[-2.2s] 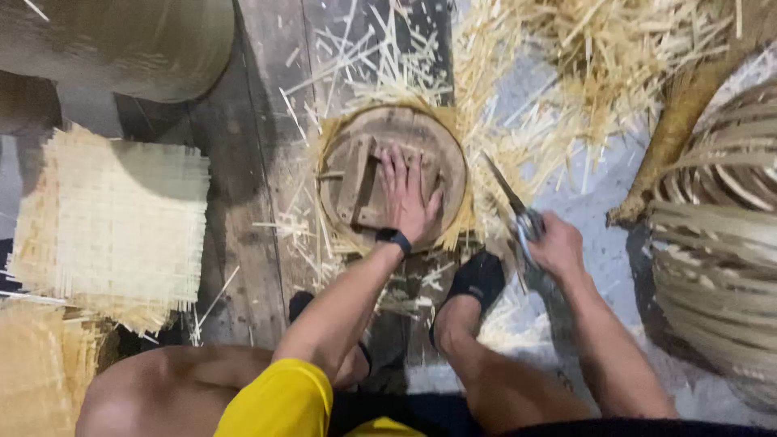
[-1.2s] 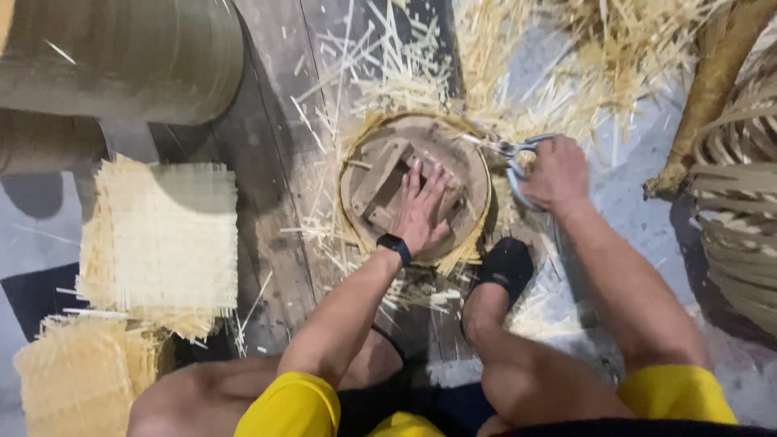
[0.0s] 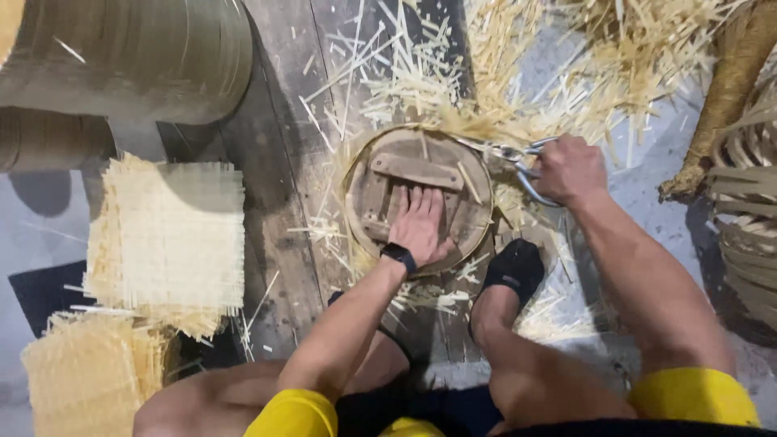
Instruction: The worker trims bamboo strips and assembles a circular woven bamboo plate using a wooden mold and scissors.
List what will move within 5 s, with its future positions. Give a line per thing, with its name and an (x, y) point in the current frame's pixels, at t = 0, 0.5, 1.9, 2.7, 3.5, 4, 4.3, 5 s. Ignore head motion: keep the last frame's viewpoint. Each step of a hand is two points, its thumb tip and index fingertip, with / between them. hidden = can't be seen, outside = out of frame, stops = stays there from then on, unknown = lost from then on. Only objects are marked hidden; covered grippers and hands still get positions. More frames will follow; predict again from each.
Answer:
large metal scissors: (510, 155) (500, 152) (499, 179) (483, 163) (467, 153) (470, 155) (496, 162) (484, 159)
round wooden mold: (419, 200) (413, 197) (409, 213) (406, 215) (404, 210) (412, 209) (412, 209) (415, 217)
round woven bamboo plate: (419, 200) (413, 197) (409, 213) (406, 215) (404, 210) (412, 209) (412, 209) (415, 217)
left hand: (450, 238)/(431, 186) (433, 260)/(433, 202) (458, 220)/(412, 173) (446, 246)/(429, 181) (458, 209)/(409, 185) (461, 241)/(426, 198) (448, 256)/(433, 206) (431, 278)/(436, 225)
right hand: (533, 166)/(544, 162) (530, 173)/(541, 163) (511, 200)/(530, 193) (505, 169)/(522, 159) (484, 168)/(507, 147) (489, 171)/(512, 150) (508, 178)/(538, 160) (514, 165)/(525, 151)

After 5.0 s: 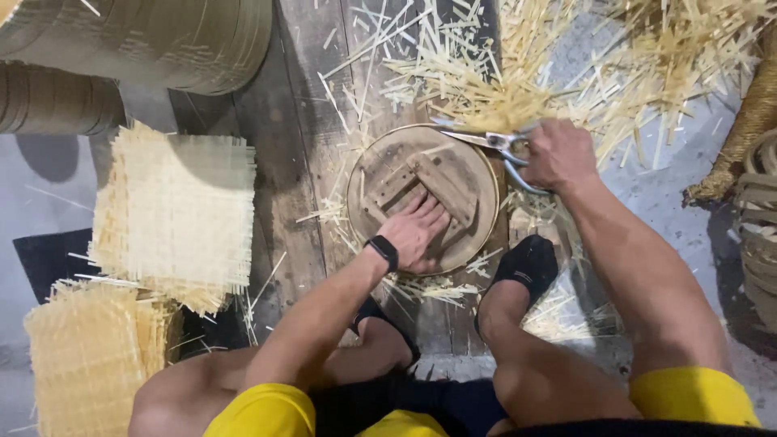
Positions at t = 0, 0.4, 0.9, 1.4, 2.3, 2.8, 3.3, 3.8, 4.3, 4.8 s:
large metal scissors: (498, 142) (503, 155) (484, 134) (502, 140) (592, 115) stops
round wooden mold: (422, 199) (420, 197) (422, 198) (425, 204) (430, 208) (426, 206) (429, 198) (437, 175) (422, 166) (484, 204)
round woven bamboo plate: (422, 199) (420, 197) (423, 198) (426, 204) (428, 209) (425, 207) (430, 195) (440, 173) (424, 161) (371, 121)
left hand: (434, 261)/(443, 208) (429, 267)/(445, 213) (424, 268)/(446, 214) (432, 252)/(442, 227) (465, 139)/(462, 129) (455, 136)/(444, 125) (377, 153)/(371, 150) (380, 220)/(377, 221) (376, 200)/(370, 200) (313, 162)/(310, 131)
right hand: (527, 150)/(540, 136) (515, 175)/(539, 151) (512, 142)/(529, 123) (511, 157)/(547, 136) (502, 201)/(507, 202) (498, 202)/(504, 207) (502, 210)/(507, 208) (511, 196)/(515, 197) (429, 181)/(437, 159) (561, 167)/(514, 146)

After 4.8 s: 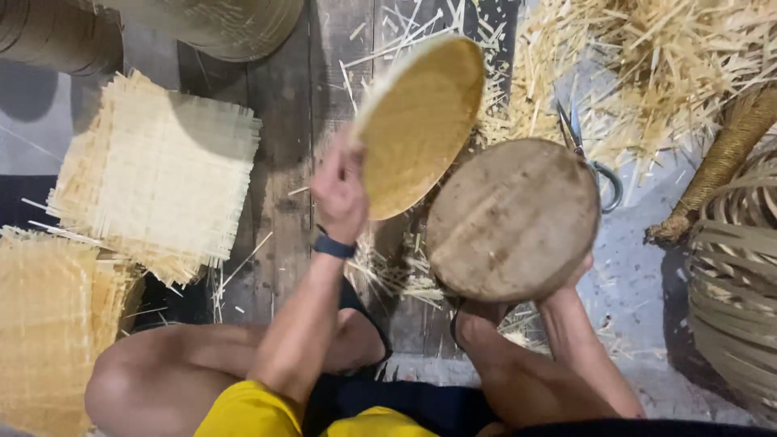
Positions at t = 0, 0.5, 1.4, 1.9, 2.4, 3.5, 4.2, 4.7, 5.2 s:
round wooden mold: (512, 220) (428, 162) stops
round woven bamboo plate: (415, 126) (409, 147) (449, 99) hidden hidden hidden hidden hidden hidden
pale square woven bamboo mat: (165, 174) (165, 174) (165, 174) (165, 174) (165, 174) (391, 167) (425, 160) (455, 185) (427, 155)
left hand: (355, 152)/(350, 123) (322, 95)/(334, 97) (360, 174)/(379, 163) unknown
right hand: (566, 204)/(524, 179) (521, 224)/(481, 217) (493, 249)/(497, 258) (494, 251)/(497, 260) (495, 252)/(497, 259) (524, 200)/(502, 201) (463, 194)/(493, 162) (419, 209)/(424, 171) (419, 205)/(422, 165)

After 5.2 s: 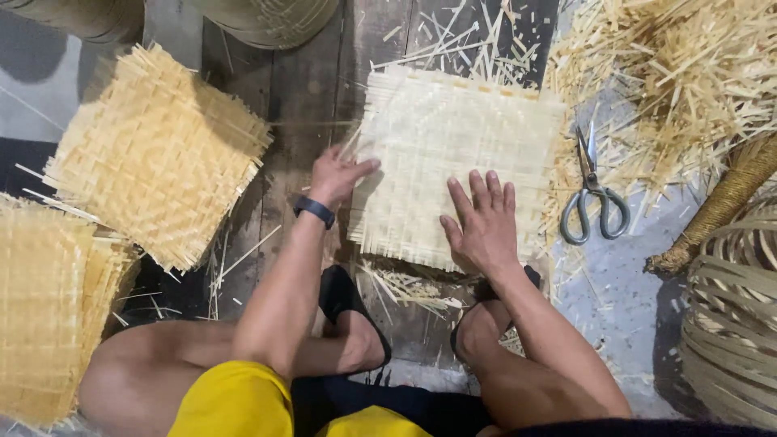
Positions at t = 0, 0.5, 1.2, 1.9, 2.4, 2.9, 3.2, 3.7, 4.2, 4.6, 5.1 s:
pale square woven bamboo mat: (455, 170) (498, 198) (458, 177) (445, 188) stops
thin bamboo hoop: hidden hidden hidden outside outside (565, 171) (515, 201) (485, 177) (465, 180) (442, 194) (445, 193)
left hand: (374, 161)/(342, 148) (463, 259)/(468, 255) (378, 178)/(365, 167) (370, 174)/(329, 144) (351, 164)/(309, 129) (421, 143)/(456, 145) (373, 153)/(393, 171) (348, 168)/(360, 200) (340, 174)/(358, 177) (361, 187)/(358, 181) (367, 189)/(363, 183)
right hand: (443, 218)/(452, 179) (443, 219)/(453, 187) (444, 222)/(453, 185) outside outside (659, 318)/(644, 290) (709, 179)/(645, 201) (665, 188)/(594, 202) (597, 200)/(572, 195) (524, 206)/(534, 193) (527, 203)/(534, 199)

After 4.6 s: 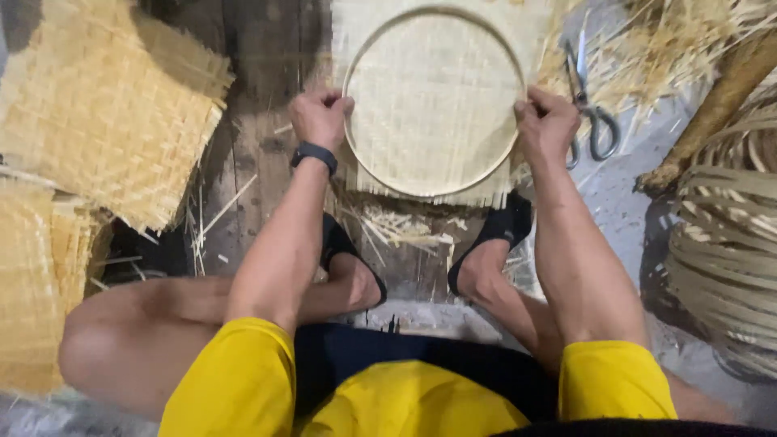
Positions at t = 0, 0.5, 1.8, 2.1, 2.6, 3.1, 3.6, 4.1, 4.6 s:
round wooden mold: hidden hidden hidden hidden hidden hidden hidden (470, 115) (454, 121)
pale square woven bamboo mat: (435, 100) (435, 100) (444, 107) (446, 96) (444, 107) (433, 105) (436, 110) (472, 114) (456, 120)
thin bamboo hoop: (435, 102) (438, 102) (444, 114) (444, 107) (443, 111) (433, 109) (436, 113) (472, 115) (456, 120)
left hand: (348, 96)/(343, 90) (354, 102)/(348, 97) (455, 13)/outside (454, 6)/(448, 14) (431, 0)/(425, 8) (299, 96)/(297, 105) (341, 77)/(357, 90) (359, 64)/(378, 64) (492, 82)/(419, 72)
right hand: (523, 102)/(533, 86) (526, 98)/(533, 93) (394, 193)/(398, 143) (434, 107)/(442, 78) (519, 12)/(508, 17) (678, 163)/(680, 156) (529, 101)/(503, 106) (584, 107)/(547, 102) (565, 156)/(595, 137)

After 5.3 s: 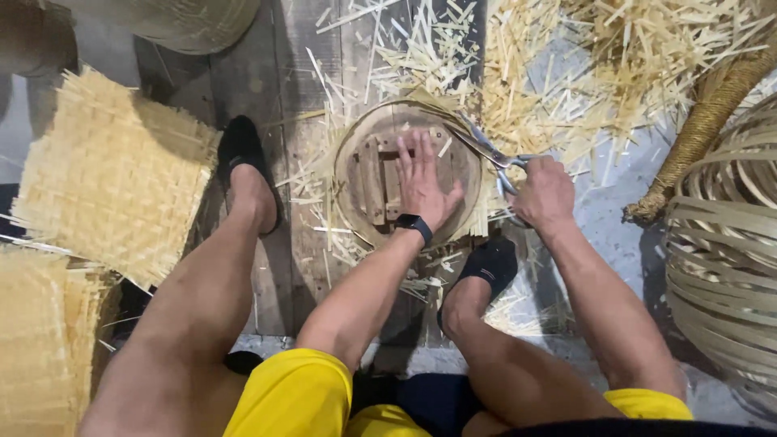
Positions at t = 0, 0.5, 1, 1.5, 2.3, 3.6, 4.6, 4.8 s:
large metal scissors: (500, 161) (496, 151) (501, 163) (500, 165) (488, 159) (488, 145) (495, 148) (505, 166)
left hand: (458, 182)/(421, 130) (450, 200)/(431, 138) (443, 217)/(445, 151) (435, 222)/(448, 157) (462, 201)/(415, 163) (408, 252)/(429, 201) (436, 229)/(439, 162) (436, 229)/(438, 161)
right hand: (505, 188)/(529, 170) (512, 170)/(532, 161) (505, 185)/(532, 163) (502, 184)/(524, 177) (496, 177)/(522, 160) (499, 163)/(522, 144) (499, 163)/(529, 145) (507, 180)/(537, 159)

